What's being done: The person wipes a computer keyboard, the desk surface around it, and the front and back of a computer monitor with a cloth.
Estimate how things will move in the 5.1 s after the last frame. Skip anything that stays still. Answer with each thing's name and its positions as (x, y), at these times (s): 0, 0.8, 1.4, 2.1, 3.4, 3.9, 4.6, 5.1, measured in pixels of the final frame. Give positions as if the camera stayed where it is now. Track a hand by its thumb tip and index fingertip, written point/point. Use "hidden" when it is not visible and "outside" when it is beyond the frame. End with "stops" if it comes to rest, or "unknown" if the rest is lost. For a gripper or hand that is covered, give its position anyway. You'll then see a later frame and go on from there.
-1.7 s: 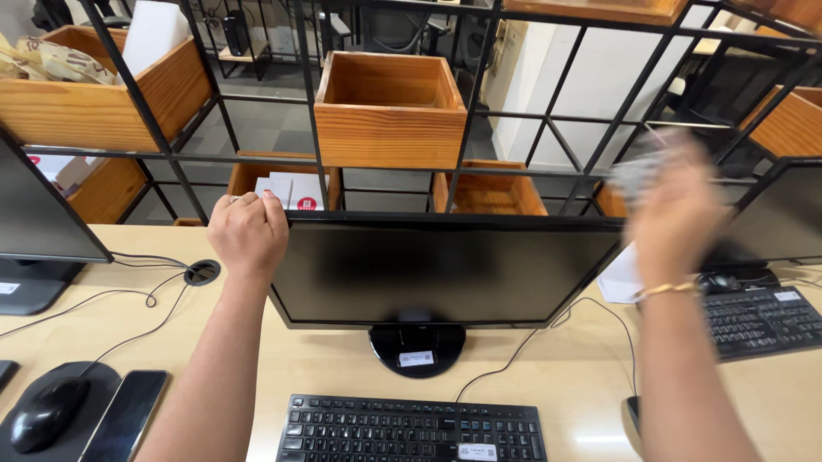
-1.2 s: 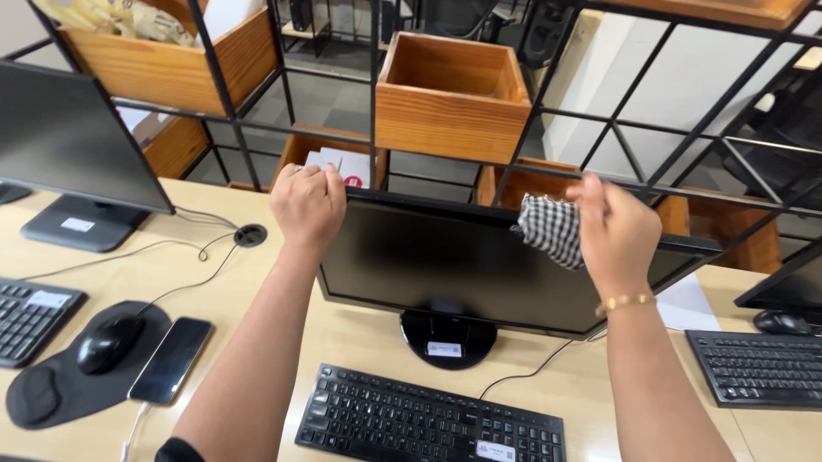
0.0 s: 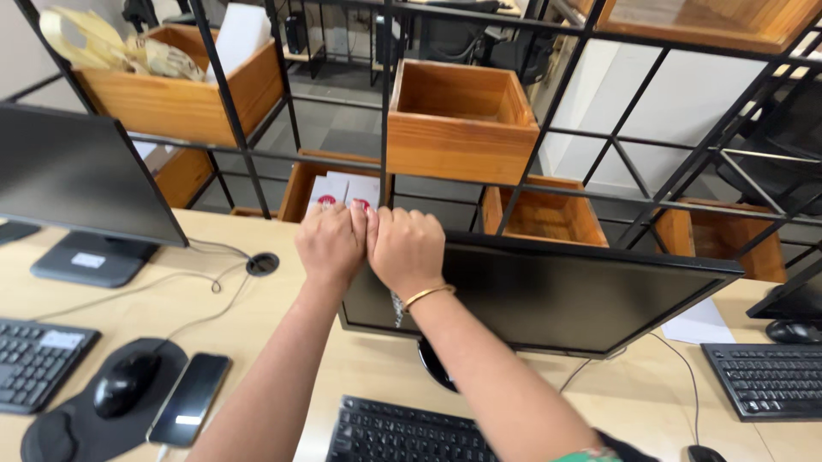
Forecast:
black-and-white checkered cloth: (397, 305) (483, 311) (519, 302) (639, 299) (521, 353) (469, 359) (340, 341) (360, 343)
left hand: (357, 204)/(353, 224) (360, 200)/(353, 222) (359, 199)/(353, 222) (342, 199)/(340, 217) (323, 199)/(325, 226) (335, 204)/(330, 226) (359, 224)/(366, 212) (368, 222)/(370, 211)
right hand: (371, 214)/(388, 232) (487, 217)/(487, 235) (555, 224)/(553, 239) (743, 267)/(714, 258) (535, 334)/(539, 341) (467, 366)/(494, 359) (347, 356)/(342, 348) (373, 349)/(373, 348)

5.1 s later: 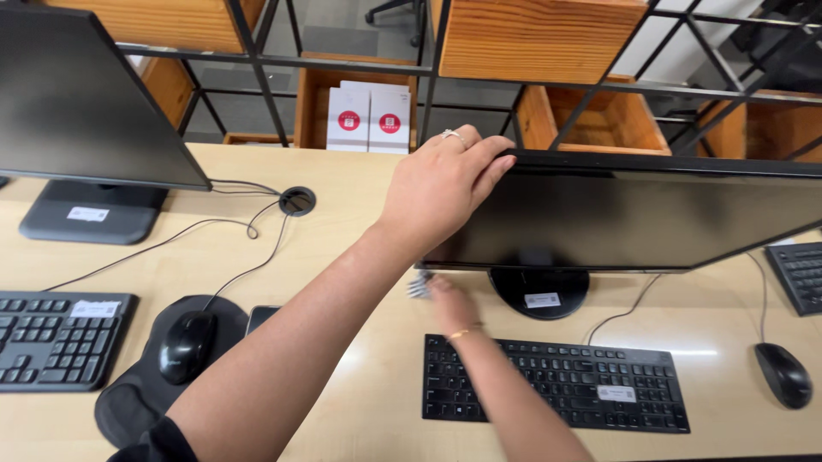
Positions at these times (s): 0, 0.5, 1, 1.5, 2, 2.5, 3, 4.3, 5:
black-and-white checkered cloth: (420, 285) (499, 294) (414, 265) (589, 280) (587, 133) (728, 156) (577, 142) (519, 143) outside
left hand: (508, 162)/(503, 146) (502, 157)/(493, 153) (501, 158)/(488, 156) (498, 162)/(487, 161) (498, 127)/(470, 157) (499, 125)/(469, 160) (499, 126)/(472, 158) (489, 123)/(465, 161) (490, 125)/(463, 165)
right hand: (436, 290)/(433, 289) (524, 304)/(509, 290) (434, 278)/(428, 272) (602, 287)/(601, 285) (614, 170)/(600, 152) (754, 145)/(741, 150) (618, 142)/(597, 118) (533, 130)/(533, 154) outside

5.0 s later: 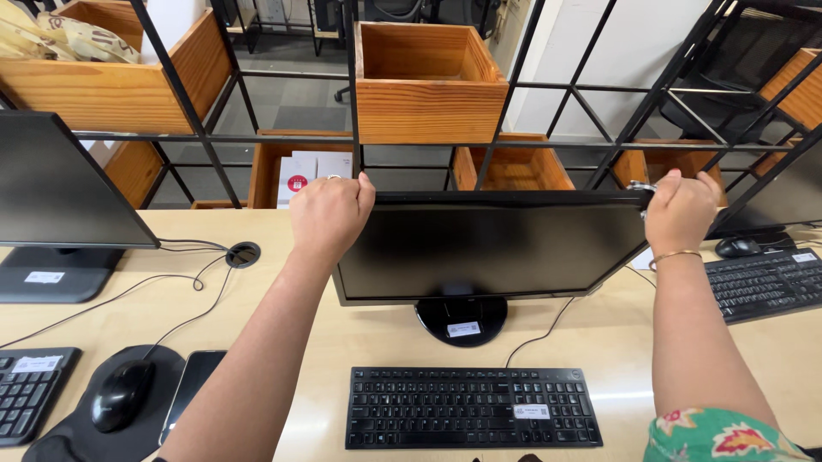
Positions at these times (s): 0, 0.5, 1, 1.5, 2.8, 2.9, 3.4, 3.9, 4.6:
black-and-white checkered cloth: (643, 191) (379, 191) (599, 198) (681, 184) (519, 307) (561, 304) (476, 312) (433, 234) (523, 197)
left hand: (364, 175)/(349, 206) (363, 173)/(351, 202) (363, 174)/(349, 203) (348, 175)/(340, 202) (337, 178)/(331, 209) (338, 180)/(332, 209) (345, 181)/(338, 207) (360, 184)/(347, 209) (360, 172)/(349, 200)
right hand: (674, 175)/(660, 201) (386, 178)/(395, 195) (622, 168)/(618, 189) (711, 194)/(678, 200) (534, 307)/(536, 300) (573, 303)/(572, 301) (486, 305)/(490, 301) (451, 243)/(440, 238) (538, 172)/(541, 187)

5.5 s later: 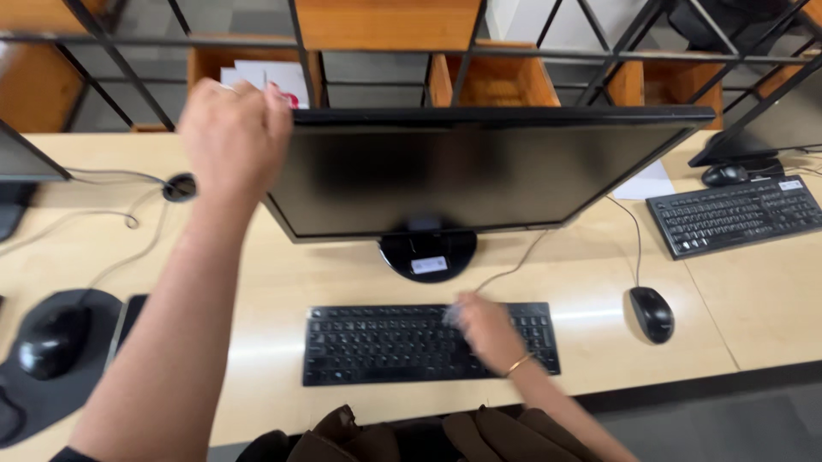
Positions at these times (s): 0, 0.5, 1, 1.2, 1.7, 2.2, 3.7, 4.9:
black-and-white checkered cloth: (455, 314) (505, 316) (547, 312) (540, 311) (563, 344) (706, 269) hidden (570, 321)
black keyboard with white sticker: (430, 343) (424, 350) (418, 341) (412, 339) (403, 335) (411, 331) stops
black wired mouse: (651, 313) (651, 313) (651, 313) (651, 313) (651, 313) (651, 313) (666, 327) (718, 280)
left hand: (270, 92)/(265, 117) (323, 288)/(290, 261) (315, 333)/(299, 335) (308, 335)/(301, 334) (361, 332)/(346, 308) outside (801, 349)/(787, 348) (491, 301)/(478, 281)
right hand: (471, 309)/(470, 308) (512, 332)/(511, 308) (552, 311)/(539, 317) (545, 303)/(532, 308) (588, 333)/(576, 326) (734, 257)/(723, 251) (645, 310)/(663, 289) (578, 327)/(580, 298)

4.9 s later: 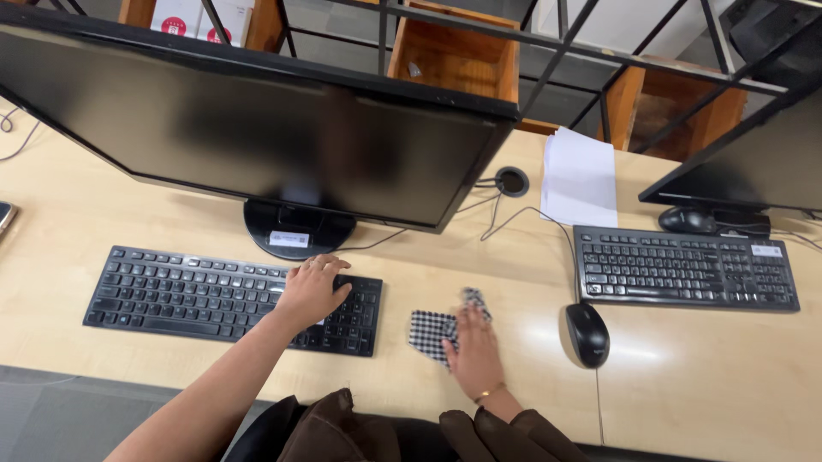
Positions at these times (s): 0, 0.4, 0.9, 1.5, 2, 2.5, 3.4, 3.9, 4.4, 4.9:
black-and-white checkered cloth: (443, 329) (480, 256) (518, 237) (519, 238) (409, 324) (461, 280) (399, 347) (452, 270) (550, 322) (424, 318)
left hand: (347, 289)/(344, 266) (350, 283)/(348, 252) (362, 267)/(363, 242) (357, 264)/(352, 240) (354, 265)/(348, 236) (364, 278)/(355, 250) (361, 274)/(361, 254) stops
right hand: (449, 337)/(463, 308) (487, 268)/(491, 264) (522, 242)/(529, 227) (509, 250)/(514, 234) (425, 342)/(411, 314) (454, 304)/(461, 282) (416, 357)/(404, 337) (456, 293)/(455, 267) (540, 345)/(543, 320) (438, 336)/(428, 313)

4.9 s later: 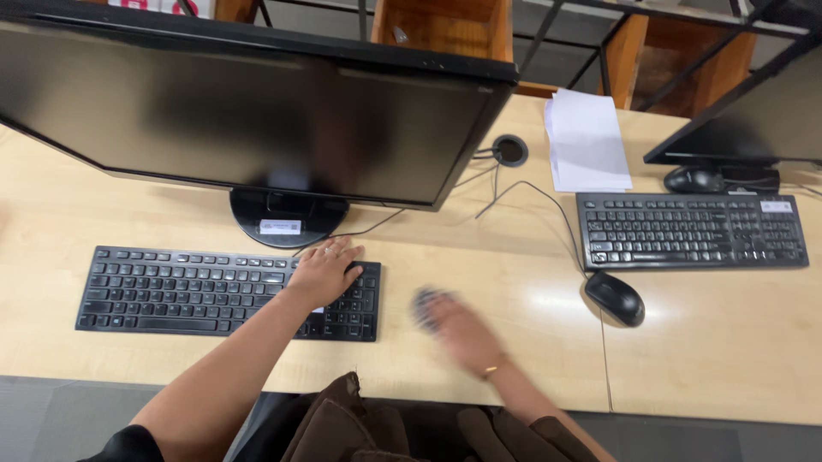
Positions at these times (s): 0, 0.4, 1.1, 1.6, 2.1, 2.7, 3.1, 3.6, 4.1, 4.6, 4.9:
black-and-white checkered cloth: (430, 308) (445, 248) (361, 251) (446, 301) (525, 318) (596, 302) (463, 356) (541, 361) (542, 364) (504, 356) (532, 280)
black wired mouse: (614, 298) (614, 298) (614, 298) (614, 298) (614, 298) (579, 295) (448, 325) (417, 330) (401, 320) (381, 322) (381, 322)
left hand: (359, 270)/(359, 247) (356, 275)/(356, 261) (342, 254)/(343, 249) (352, 257)/(354, 245) (378, 265)/(381, 247) (414, 318)/(414, 294) (444, 355)/(414, 292) (435, 347)/(402, 286) (428, 342)/(399, 287) (470, 314)/(488, 294) (434, 271)/(429, 238)
right hand: (446, 326)/(434, 303) (460, 267)/(452, 248) (384, 257)/(369, 246) (464, 320)/(452, 294) (534, 342)/(529, 319) (606, 290)/(598, 274) (477, 334)/(461, 321) (549, 366)/(539, 344) (538, 375)/(579, 348) (508, 381)/(508, 347) (533, 303)/(539, 269)

